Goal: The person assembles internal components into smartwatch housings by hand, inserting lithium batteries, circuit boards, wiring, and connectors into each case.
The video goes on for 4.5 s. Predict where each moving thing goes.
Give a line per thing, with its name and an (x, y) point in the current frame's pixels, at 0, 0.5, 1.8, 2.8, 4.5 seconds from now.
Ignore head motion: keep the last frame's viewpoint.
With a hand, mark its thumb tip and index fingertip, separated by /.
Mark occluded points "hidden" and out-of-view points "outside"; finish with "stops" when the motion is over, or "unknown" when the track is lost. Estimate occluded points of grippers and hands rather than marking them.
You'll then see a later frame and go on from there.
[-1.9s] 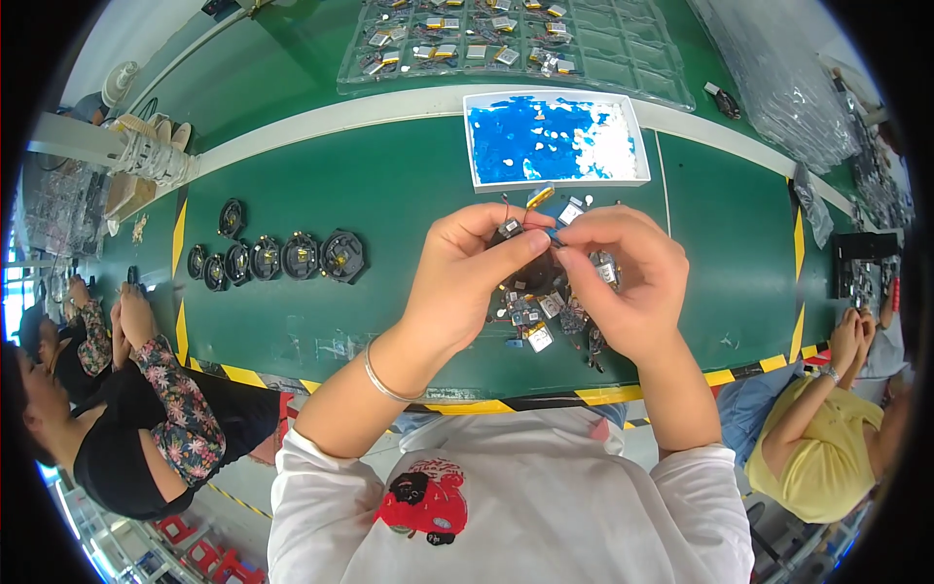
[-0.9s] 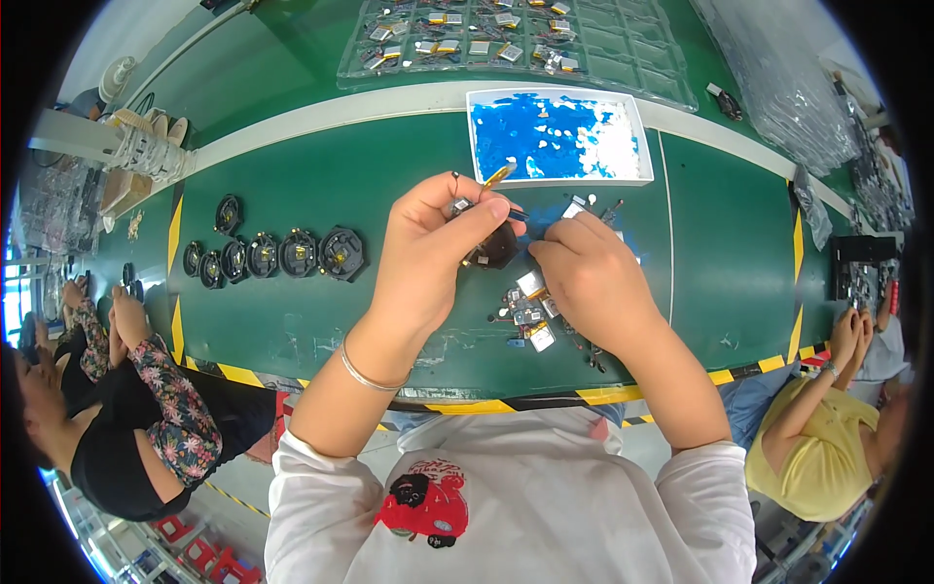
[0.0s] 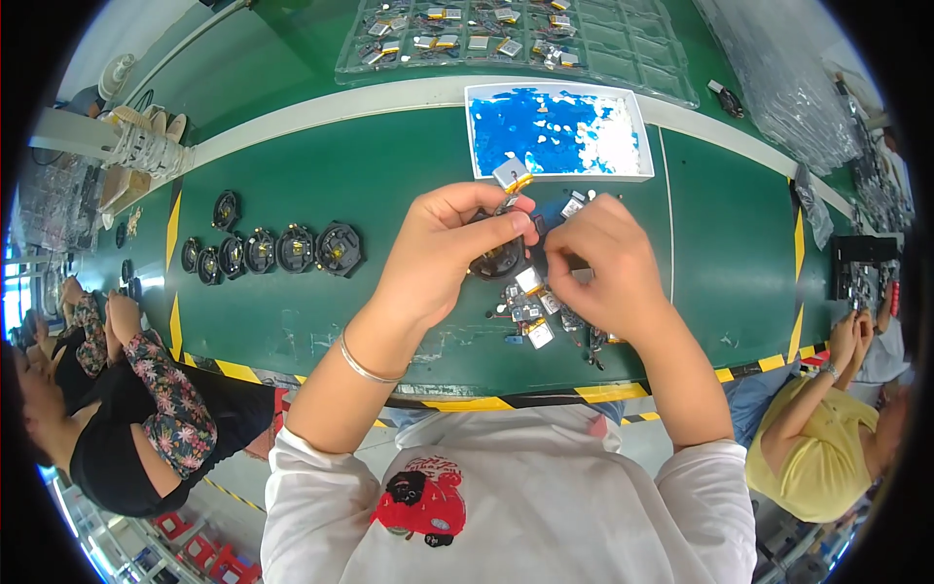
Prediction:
black watch housing with wired battery: (496, 253) (501, 256) (541, 255) hidden (789, 261)
black watch housing: (226, 210) (226, 210) (226, 210) (225, 210) (341, 181)
left hand: (519, 223)/(525, 208) (524, 222)/(514, 218) (533, 250)/(548, 210) (247, 196)/(215, 182) (539, 224)/(555, 236)
right hand: (567, 250)/(564, 244) (545, 255)/(547, 247) (557, 242)/(567, 228) (730, 180)/(746, 162) (592, 250)/(587, 220)

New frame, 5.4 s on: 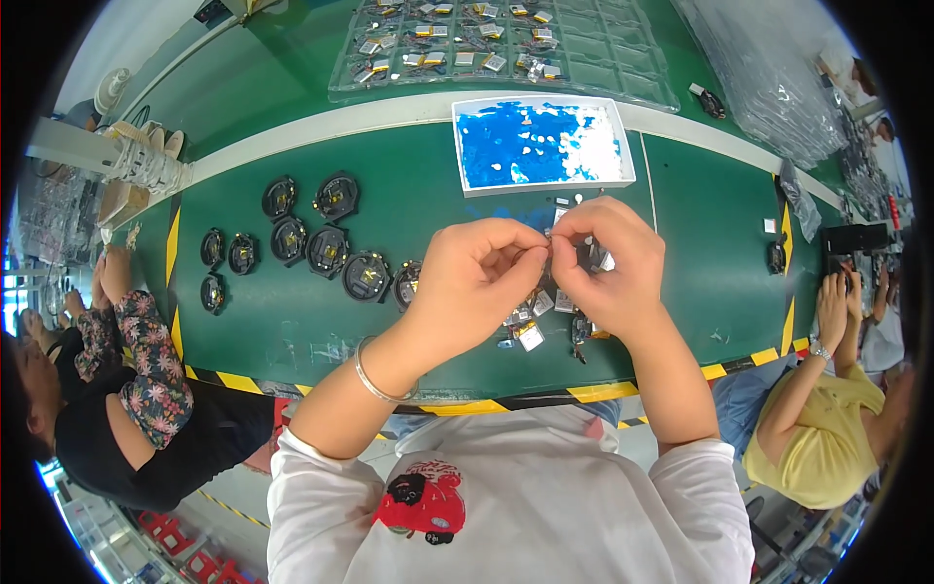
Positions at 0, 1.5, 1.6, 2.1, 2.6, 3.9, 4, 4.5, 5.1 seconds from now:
black watch housing: hidden (485, 276) (484, 251) (503, 244) (520, 267) (541, 282) (538, 283) (530, 292) (509, 271)
battery with wired circuit board: (572, 251) (579, 241) (578, 240) (588, 263) (575, 286) (591, 286) (586, 287) (588, 306) (524, 225)
left hand: (538, 256)/(544, 256) (479, 303)/(472, 250) (477, 284)/(480, 226) (514, 254)/(525, 206) (516, 260)/(538, 226) (549, 281)/(548, 269) (541, 289)/(538, 275) (532, 296)/(524, 284) (519, 244)/(532, 247)
right hand: (561, 241)/(564, 230) (583, 239)/(591, 217) (582, 240)/(583, 215) (578, 264)/(576, 247) (558, 267)/(564, 256) (587, 287)/(589, 277) (574, 288)/(575, 276) (586, 300)/(588, 274) (556, 254)/(546, 231)

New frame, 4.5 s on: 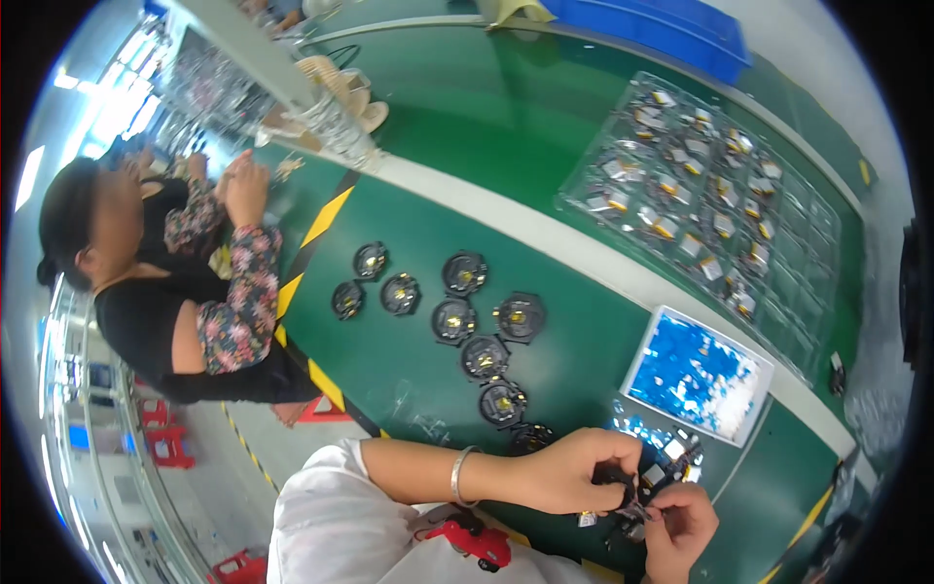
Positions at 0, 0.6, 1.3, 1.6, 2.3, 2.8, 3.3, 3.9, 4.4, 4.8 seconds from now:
black watch housing: (614, 483) (608, 460) (592, 487) (581, 514) (587, 480) (616, 469) (609, 479) (794, 505) stops
battery with wired circuit board: (642, 508) (642, 429) (621, 439) (621, 477) (617, 436) (664, 452) (650, 439) (808, 503) stops
battery with wired circuit board: hidden hidden hidden hidden hidden hidden hidden (628, 479) (636, 507) (642, 493)
left hand: (615, 495)/(616, 484) (635, 457)/(641, 461) (624, 475)/(639, 466) (619, 508)/(627, 499) (632, 463)/(631, 464) (625, 479)/(657, 456) (627, 469)/(650, 453) (617, 479)/(636, 471) (633, 484)/(637, 489) (631, 496)/(639, 493)
right hand: (645, 511)/(661, 495) (653, 477)/(660, 459) (641, 491)/(646, 487) (657, 495)/(660, 493) (635, 484)/(650, 477) (643, 486)/(655, 486) (644, 483)/(649, 482) (789, 502)/(789, 500) (649, 512)/(661, 496) (650, 488)/(653, 474)

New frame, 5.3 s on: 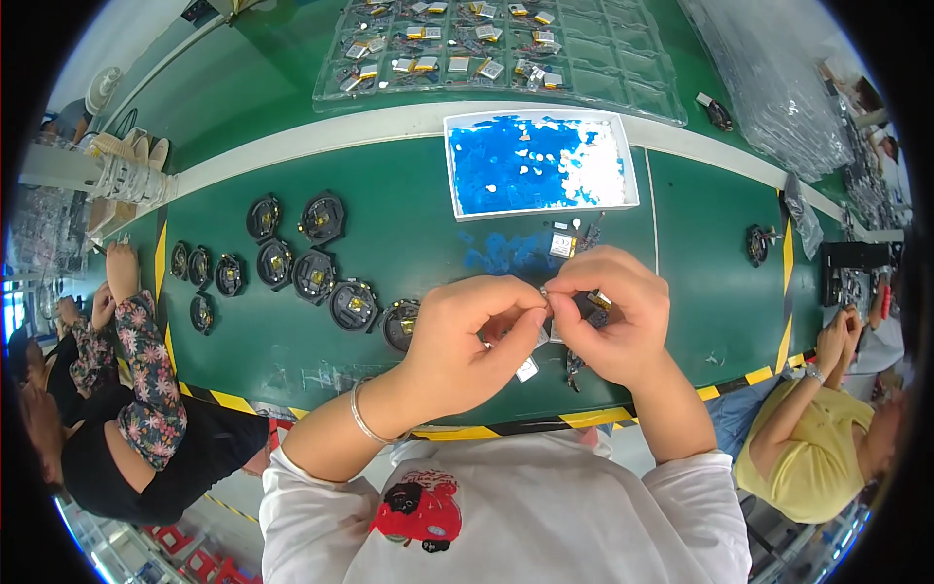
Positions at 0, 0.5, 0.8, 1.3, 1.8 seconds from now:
black watch housing: (404, 324) (404, 324) (404, 324) (436, 330) (466, 336)
battery with wired circuit board: (581, 304) (573, 299) (580, 311) (560, 285) (583, 318)
left hand: (532, 313)/(538, 311) (524, 316)/(533, 320) (530, 323)/(535, 327) (502, 287)/(528, 256) (440, 336)/(435, 321)
right hand: (557, 298)/(559, 290) (557, 302)/(556, 289) (569, 293)/(569, 283) (544, 280)/(547, 246) (553, 317)/(557, 302)

